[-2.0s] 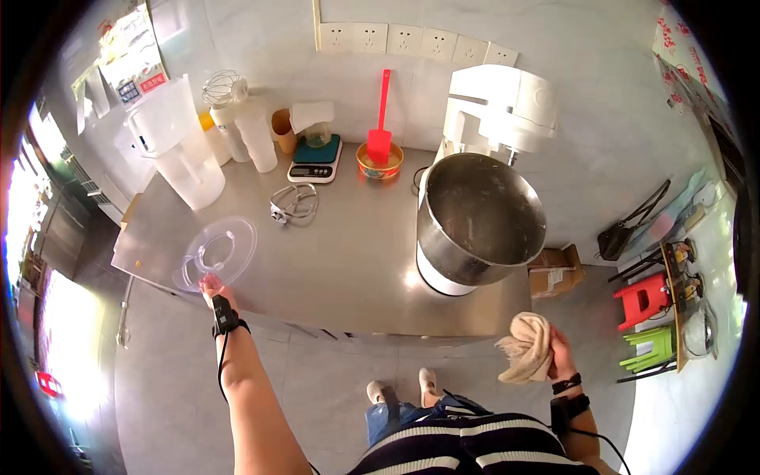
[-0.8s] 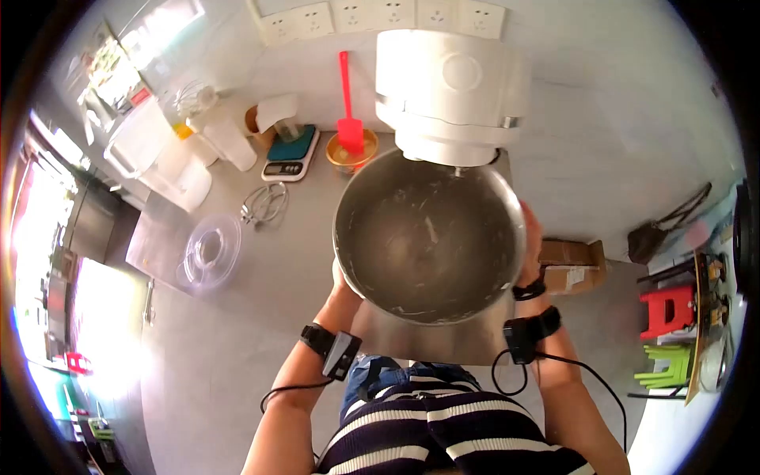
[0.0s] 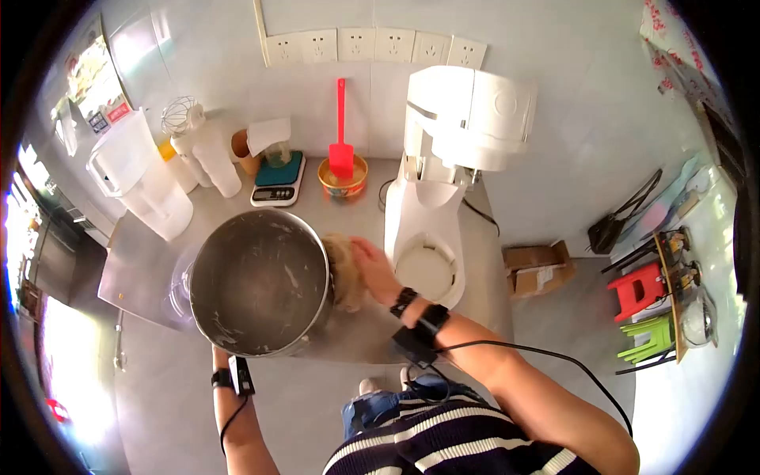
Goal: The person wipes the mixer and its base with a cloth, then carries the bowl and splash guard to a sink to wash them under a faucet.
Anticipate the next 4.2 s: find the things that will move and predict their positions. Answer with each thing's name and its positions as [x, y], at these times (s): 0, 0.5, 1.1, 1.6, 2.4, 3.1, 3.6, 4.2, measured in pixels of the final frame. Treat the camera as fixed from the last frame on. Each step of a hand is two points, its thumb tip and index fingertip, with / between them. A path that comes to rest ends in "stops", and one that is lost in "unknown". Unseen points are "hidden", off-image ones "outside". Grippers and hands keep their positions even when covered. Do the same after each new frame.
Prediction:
beige cloth: [344, 273] [616, 95] [435, 79] [542, 76] [478, 131] [404, 197] [416, 97] [394, 142]
left hand: [211, 307]/[218, 295] [285, 377]/[281, 351] [512, 153]/[476, 92] [495, 155]/[458, 107] [515, 150]/[498, 94] [438, 213]/[386, 181] [411, 84]/[414, 69] [430, 140]/[412, 122]
right hand: [352, 247]/[342, 241] [645, 93]/[621, 67] [432, 67]/[417, 69] [552, 123]/[555, 101] [428, 178]/[426, 163] [545, 178]/[529, 182] [536, 97]/[521, 86] [512, 113]/[540, 85]

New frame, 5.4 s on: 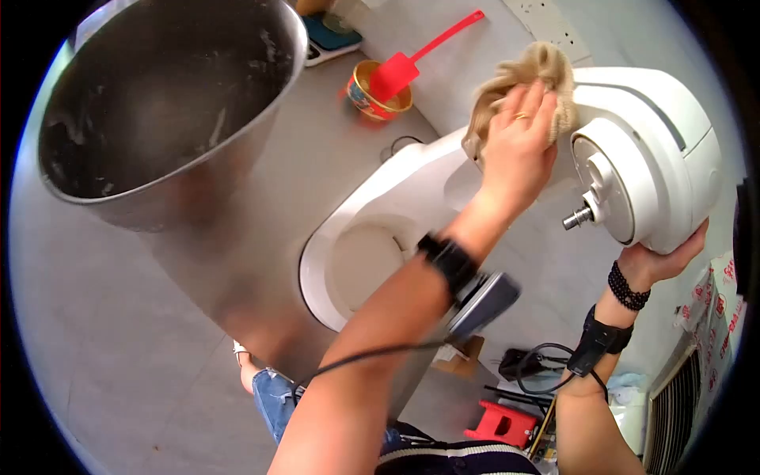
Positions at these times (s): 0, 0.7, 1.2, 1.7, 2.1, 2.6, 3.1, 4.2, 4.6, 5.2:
beige cloth: [522, 95] [502, 100] [505, 92] [502, 105] [509, 96] [485, 98] [488, 167] [621, 188] [568, 161] [600, 277]
left hand: [549, 140]/[552, 101] [539, 135]/[545, 112] [546, 108]/[542, 95] [540, 103]/[530, 85] [539, 107]/[527, 88] [515, 104]/[507, 82] [519, 191]/[524, 184] [669, 263]/[677, 237] [579, 101]/[590, 102] [611, 258]/[613, 235]
right hand: [680, 213]/[706, 200] [660, 197]/[701, 203] [677, 216]/[700, 213] [672, 208]/[699, 208] [670, 220]/[703, 225] [695, 236]/[696, 207] [676, 198]/[697, 190] [697, 210]/[701, 186] [703, 220]/[698, 181] [700, 218]/[697, 181]

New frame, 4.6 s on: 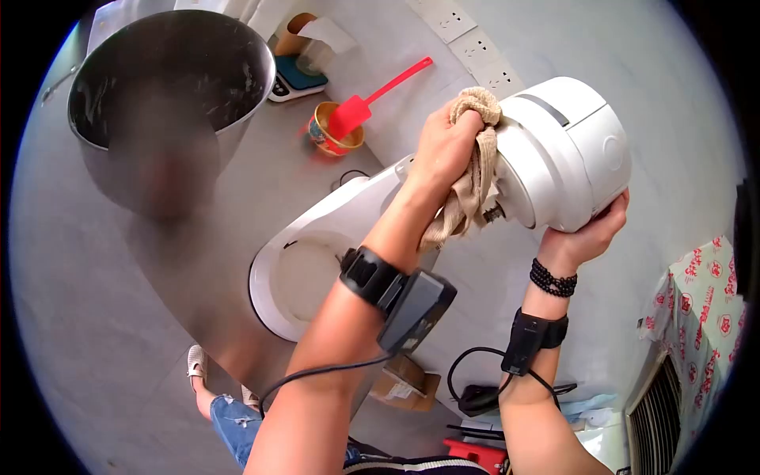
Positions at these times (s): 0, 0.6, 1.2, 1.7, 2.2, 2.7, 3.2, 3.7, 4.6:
beige cloth: [473, 166] [524, 272] [467, 174] [490, 191] [483, 224] [485, 218] [482, 227] [482, 216] [461, 154]
left hand: [477, 114]/[491, 116] [531, 252]/[533, 234] [485, 203]/[492, 174] [491, 184]/[485, 161] [492, 182]/[492, 175] [490, 179]/[495, 171] [492, 185]/[501, 174] [491, 175]/[500, 171] [503, 176]/[500, 150]
right hand: [622, 197]/[615, 168] [618, 197]/[614, 168] [614, 197]/[612, 162] [619, 192]/[613, 159] [603, 188]/[609, 163] [616, 194]/[610, 157] [610, 197]/[613, 159] [606, 199]/[614, 159] [595, 188]/[612, 169]

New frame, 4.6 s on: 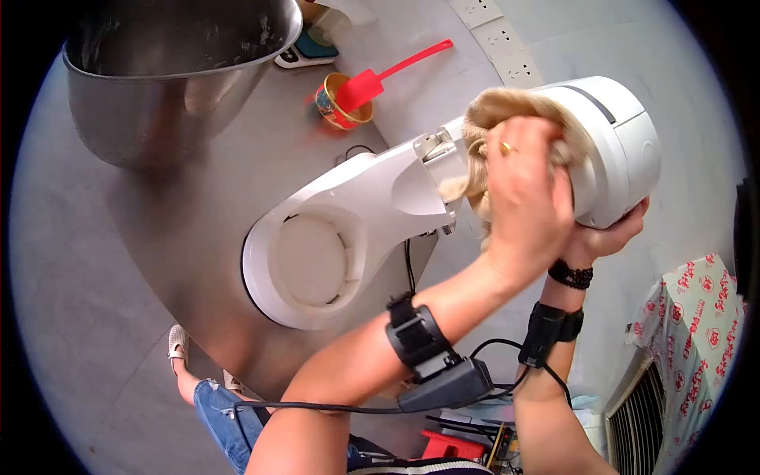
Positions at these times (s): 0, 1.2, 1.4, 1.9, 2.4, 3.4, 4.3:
beige cloth: [511, 131] [481, 119] [502, 145] [505, 144] [531, 266] [424, 149] [431, 185]
left hand: [552, 160]/[553, 133] [506, 130]/[506, 111] [506, 156]/[507, 147] [509, 148]/[510, 136] [550, 222]/[552, 215] [441, 127]/[432, 121] [433, 215]/[445, 204]
right hand: [626, 187]/[637, 172] [641, 199]/[639, 165] [623, 184]/[639, 169] [640, 206]/[626, 170] [641, 207]/[632, 169] [603, 185]/[640, 180] [608, 180]/[640, 172]

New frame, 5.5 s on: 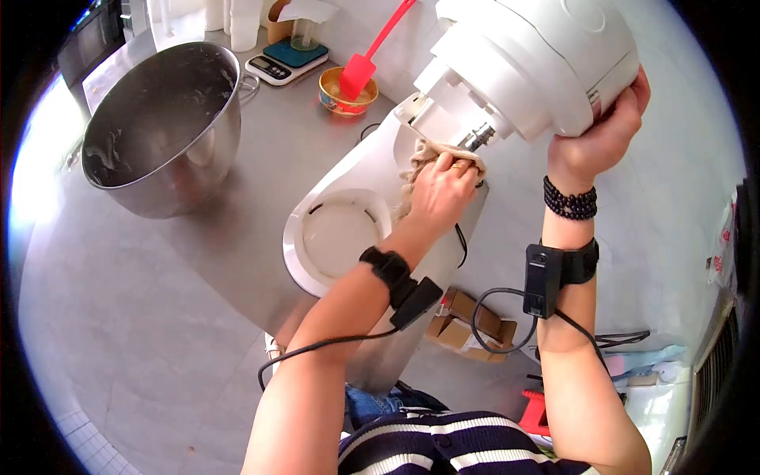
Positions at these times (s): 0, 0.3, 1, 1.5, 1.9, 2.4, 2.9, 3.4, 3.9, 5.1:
beige cloth: [430, 166] [405, 178] [515, 180] [383, 192] [368, 117] [288, 247] [326, 249] [334, 242] [442, 202] [394, 197]
left hand: [472, 184]/[473, 174] [400, 174]/[407, 164] [423, 284]/[428, 242] [272, 275]/[271, 250] [302, 274]/[281, 236] [305, 294]/[270, 242] [312, 284]/[282, 229] [307, 283]/[284, 228] [311, 285]/[291, 238] [304, 283]/[287, 242]
right hand: [574, 74]/[608, 55] [590, 84]/[623, 58] [511, 179]/[501, 178] [366, 225]/[365, 208] [349, 145]/[353, 139] [299, 260]/[294, 242] [333, 266]/[336, 262] [323, 265]/[323, 261] [432, 214]/[452, 190] [387, 227]/[384, 220]

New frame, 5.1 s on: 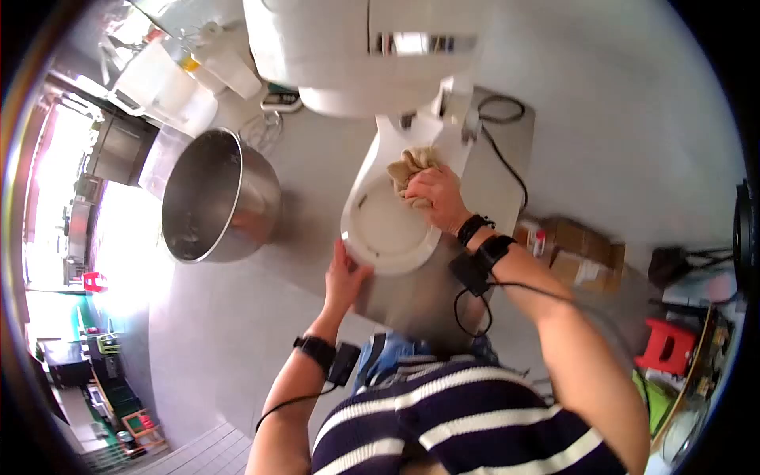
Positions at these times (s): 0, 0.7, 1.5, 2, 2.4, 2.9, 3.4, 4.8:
beige cloth: [413, 172] [369, 266] [387, 312] [398, 244] [491, 87] [512, 219] [445, 79] [457, 82]
black mixer power cord: [496, 145] [496, 145] [496, 145] [496, 145] [496, 145] [496, 145] [496, 145] [557, 70]
left hand: [370, 268]/[347, 238] [370, 267]/[330, 240] [346, 294]/[335, 275] [322, 298]/[322, 283] [337, 291]/[341, 275] [347, 310]/[351, 297] [399, 291]/[407, 276] [577, 114]/[589, 107]
right hand: [418, 202]/[411, 197] [400, 288]/[391, 289] [388, 314]/[379, 310] [410, 227]/[404, 234] [495, 87]/[487, 72] [514, 199]/[509, 200] [452, 94]/[442, 92] [479, 95]/[473, 91]

